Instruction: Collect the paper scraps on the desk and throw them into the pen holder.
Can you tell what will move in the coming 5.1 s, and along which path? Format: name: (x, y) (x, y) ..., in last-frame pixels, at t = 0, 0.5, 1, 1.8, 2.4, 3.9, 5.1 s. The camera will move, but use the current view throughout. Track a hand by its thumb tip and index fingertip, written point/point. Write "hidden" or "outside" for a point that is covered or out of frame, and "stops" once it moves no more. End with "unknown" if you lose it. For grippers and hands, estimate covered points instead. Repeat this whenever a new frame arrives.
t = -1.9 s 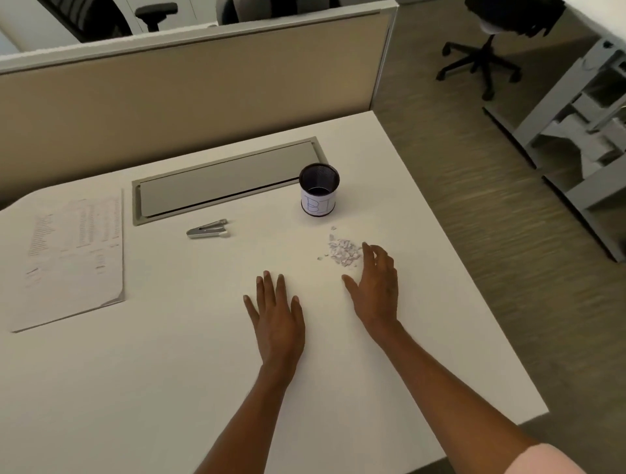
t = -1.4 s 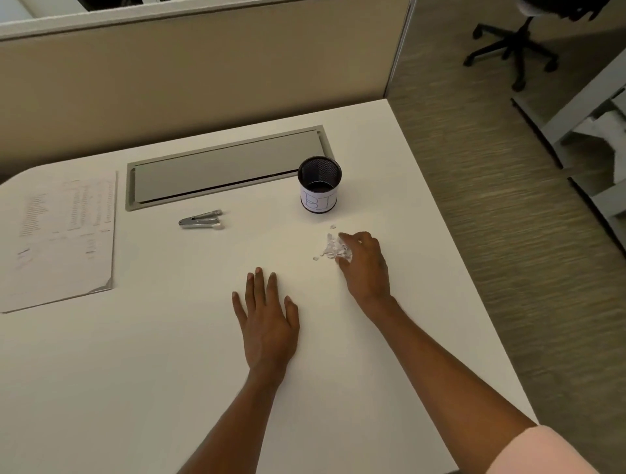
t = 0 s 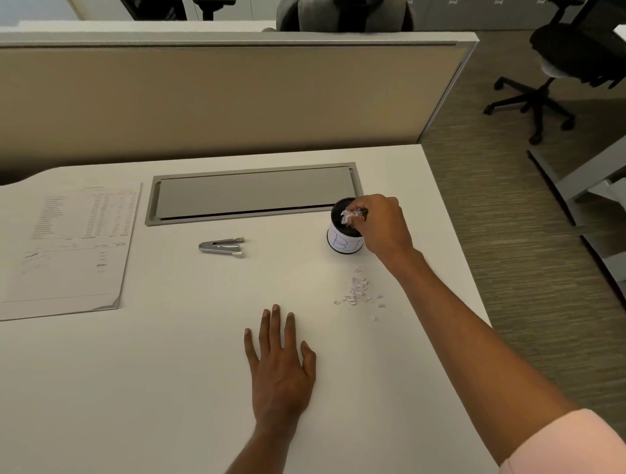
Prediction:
bunch of white paper scraps: (350, 215) (349, 222) (349, 229) stops
bunch of white paper scraps: (360, 290) (360, 290) (360, 290) (352, 295) (379, 256) hidden hidden
right hand: (354, 218)/(353, 206) (381, 228)/(379, 222) (379, 327)/(380, 302) (363, 303)/(357, 298) (379, 250)/(377, 242) (372, 306)/(375, 284) (337, 307)/(339, 290)

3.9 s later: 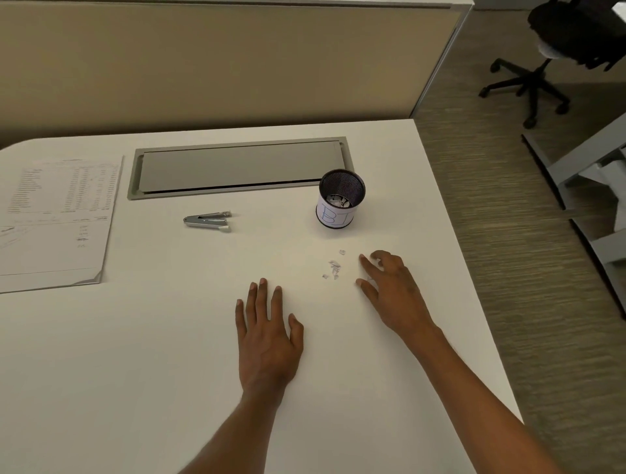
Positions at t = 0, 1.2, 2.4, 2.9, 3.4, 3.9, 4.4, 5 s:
bunch of white paper scraps: (335, 268) (327, 275) (348, 181) hidden hidden hidden hidden hidden
right hand: (361, 279)/(364, 258) (326, 281)/(328, 264) (350, 180)/(350, 176) (361, 179)/(355, 173) (353, 281)/(352, 275) (358, 277)/(352, 270) (370, 280)/(363, 276) (325, 303)/(322, 300)

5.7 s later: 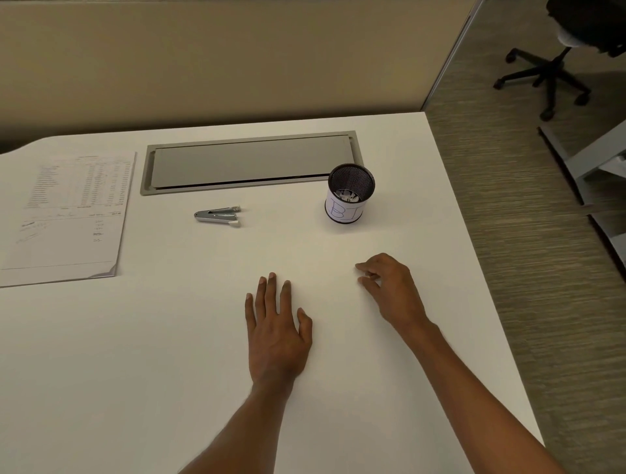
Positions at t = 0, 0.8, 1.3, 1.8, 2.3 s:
right hand: (365, 279)/(359, 268) (379, 272)/(366, 269) (367, 177)/(357, 181) (366, 166)/(356, 167) (407, 236)/(402, 220)

